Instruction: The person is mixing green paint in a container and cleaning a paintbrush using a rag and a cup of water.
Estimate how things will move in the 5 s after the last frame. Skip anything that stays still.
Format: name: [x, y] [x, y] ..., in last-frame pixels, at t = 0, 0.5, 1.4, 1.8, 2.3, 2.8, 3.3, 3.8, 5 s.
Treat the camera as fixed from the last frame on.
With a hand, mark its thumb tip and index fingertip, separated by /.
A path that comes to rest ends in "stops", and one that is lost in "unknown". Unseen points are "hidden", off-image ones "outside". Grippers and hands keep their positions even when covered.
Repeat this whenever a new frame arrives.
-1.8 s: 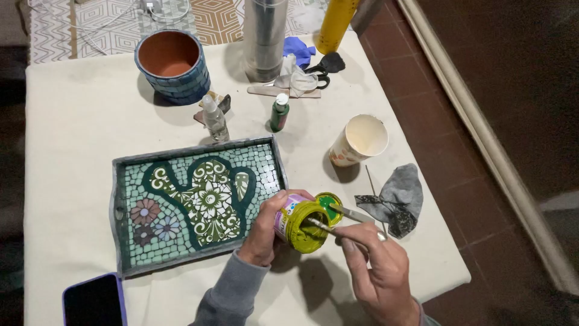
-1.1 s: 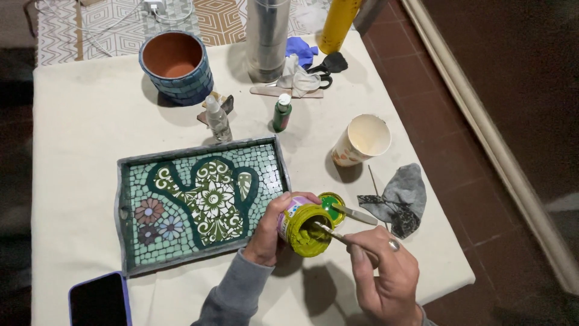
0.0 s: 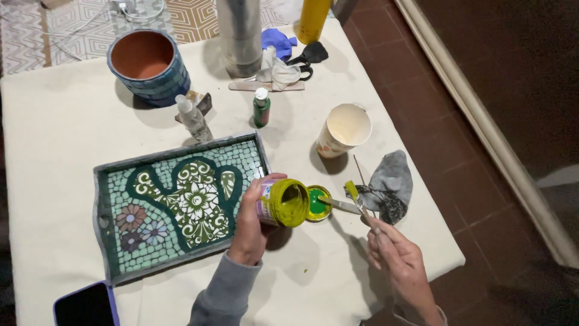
lime green paint jar with purple label: [283, 202] [264, 203] [298, 205] [302, 196] [321, 193] [325, 197] [317, 191] [307, 183] [320, 188]
flat paintbrush with wooden handle: [365, 214] [365, 203] [390, 214] [349, 223] [345, 196] [344, 200] [351, 206] [356, 207] [350, 200]
paintbrush with gray handle: [343, 206] [345, 203] [386, 202] [408, 192] stops
left hand: [259, 185]/[284, 176] [234, 185]/[267, 170] [286, 192]/[290, 172] [283, 172]/[300, 171] [320, 174]/[316, 157] [325, 188]/[332, 160] [316, 181]/[321, 153] [291, 166]/[307, 151] [317, 184]/[325, 154]
right hand: [379, 239]/[366, 218] [347, 220]/[360, 206] [378, 224]/[384, 238] [366, 237]/[365, 227] [348, 200]/[346, 191] [342, 202]/[337, 198] [366, 210]/[359, 207] [370, 221]/[373, 213] [366, 203]/[356, 199]

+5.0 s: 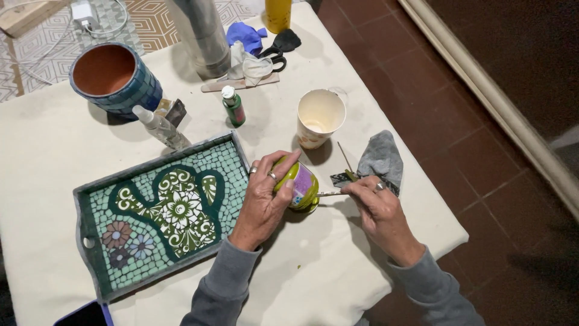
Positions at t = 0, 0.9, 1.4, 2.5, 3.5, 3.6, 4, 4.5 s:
lime green paint jar with purple label: [298, 186] [284, 182] [302, 187] [278, 176] [287, 186] [289, 190] [296, 188] [290, 182]
flat paintbrush with wooden handle: [337, 192] [346, 207] [331, 184] [343, 203] [311, 205] [314, 197] [331, 208] [332, 208]
left hand: [293, 182]/[300, 149] [261, 174]/[278, 147] [286, 183]/[299, 151] [249, 164]/[273, 142] [260, 173]/[287, 153] [267, 179]/[291, 158] [273, 176]/[298, 157] [267, 172]/[284, 147]
right hand: [353, 194]/[343, 191] [372, 222]/[377, 215] [342, 183]/[333, 179] [356, 211]/[360, 200] [321, 224]/[313, 208] [321, 212]/[311, 196] [331, 215]/[325, 203] [345, 217]/[338, 207]

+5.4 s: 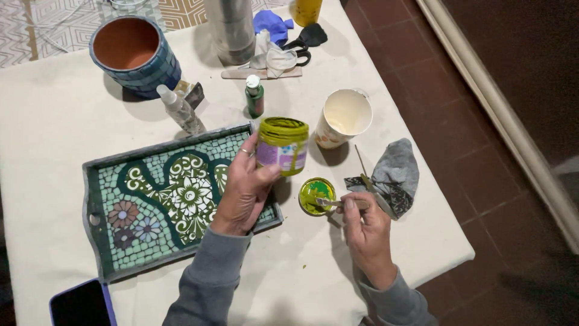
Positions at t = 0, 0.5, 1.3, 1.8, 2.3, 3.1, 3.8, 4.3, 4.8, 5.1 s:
lime green paint jar with purple label: [282, 146] [300, 142] stops
flat paintbrush with wooden handle: [339, 203] [339, 203] [344, 198] [360, 196] [354, 205] [351, 204] [350, 199] [352, 202] stops
round jar lid with green paint: [317, 197] [317, 197] [317, 197] [330, 193] [329, 204] stops
left hand: [275, 171]/[264, 129] [304, 165]/[278, 123] [338, 248]/[309, 195] [340, 217]/[310, 175] [331, 224]/[309, 186] [336, 221]/[307, 183] stops
right hand: [347, 203]/[342, 199] [350, 206]/[345, 201] [353, 195]/[350, 192] [370, 195]/[366, 191] [360, 200]/[355, 200] [360, 202]/[356, 200] [356, 194]/[351, 196] [361, 199]/[356, 199] [362, 200]/[356, 200] [356, 203]/[352, 202]

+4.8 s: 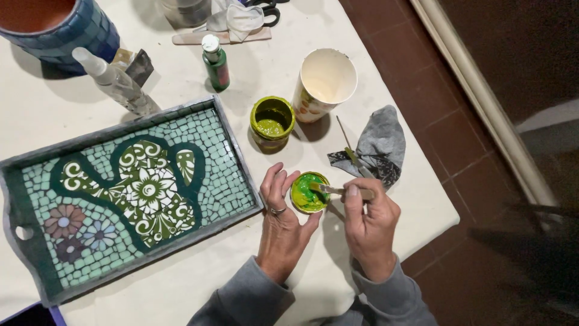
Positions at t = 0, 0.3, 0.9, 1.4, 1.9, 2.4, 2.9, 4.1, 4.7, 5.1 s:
flat paintbrush with wooden handle: [340, 191] [337, 194] [330, 193] [329, 189] [334, 189] [340, 189] [343, 190] [340, 204] [336, 203] [327, 202]
right hand: [351, 187]/[344, 187] [345, 190]/[340, 190] [337, 189]/[332, 190] [337, 186]/[333, 185] [344, 184]/[338, 185] [350, 184]/[343, 184] [353, 184]/[348, 186] [348, 201]/[344, 200] [342, 203]/[336, 202] [334, 199]/[329, 201]

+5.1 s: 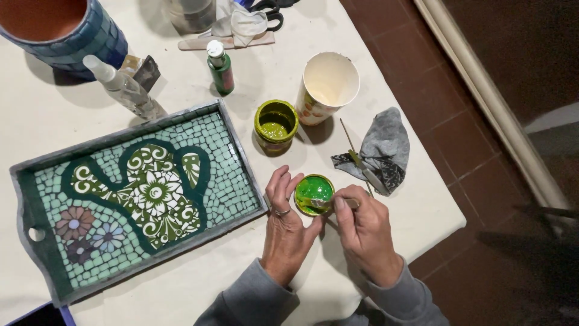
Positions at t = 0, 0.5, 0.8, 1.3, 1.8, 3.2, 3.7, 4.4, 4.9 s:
flat paintbrush with wooden handle: [329, 204] [336, 201] [336, 201] [331, 201] [336, 201] [341, 190] [336, 189] [337, 189] [342, 188]
right hand: [336, 201]/[331, 202] [345, 196]/[338, 198] [343, 197]/[336, 199] [340, 198]/[334, 199] [346, 199]/[339, 196] [351, 186]/[345, 184] [347, 185]/[341, 186] [343, 182]/[340, 186] [352, 183]/[348, 184]

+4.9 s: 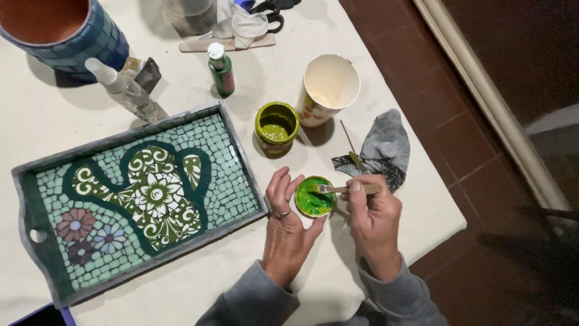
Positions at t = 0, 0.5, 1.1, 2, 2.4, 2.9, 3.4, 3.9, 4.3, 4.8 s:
flat paintbrush with wooden handle: [343, 189] [343, 192] [336, 195] [332, 194] [338, 191] [341, 194] [329, 198] [335, 206] [342, 196] [340, 205]
right hand: [353, 185]/[349, 185] [354, 187]/[347, 188] [344, 190]/[337, 190] [337, 189]/[333, 190] [344, 186]/[340, 187] [347, 190]/[341, 191] [333, 201]/[326, 199] [342, 204]/[337, 206] [348, 200]/[342, 197] [346, 206]/[341, 206]

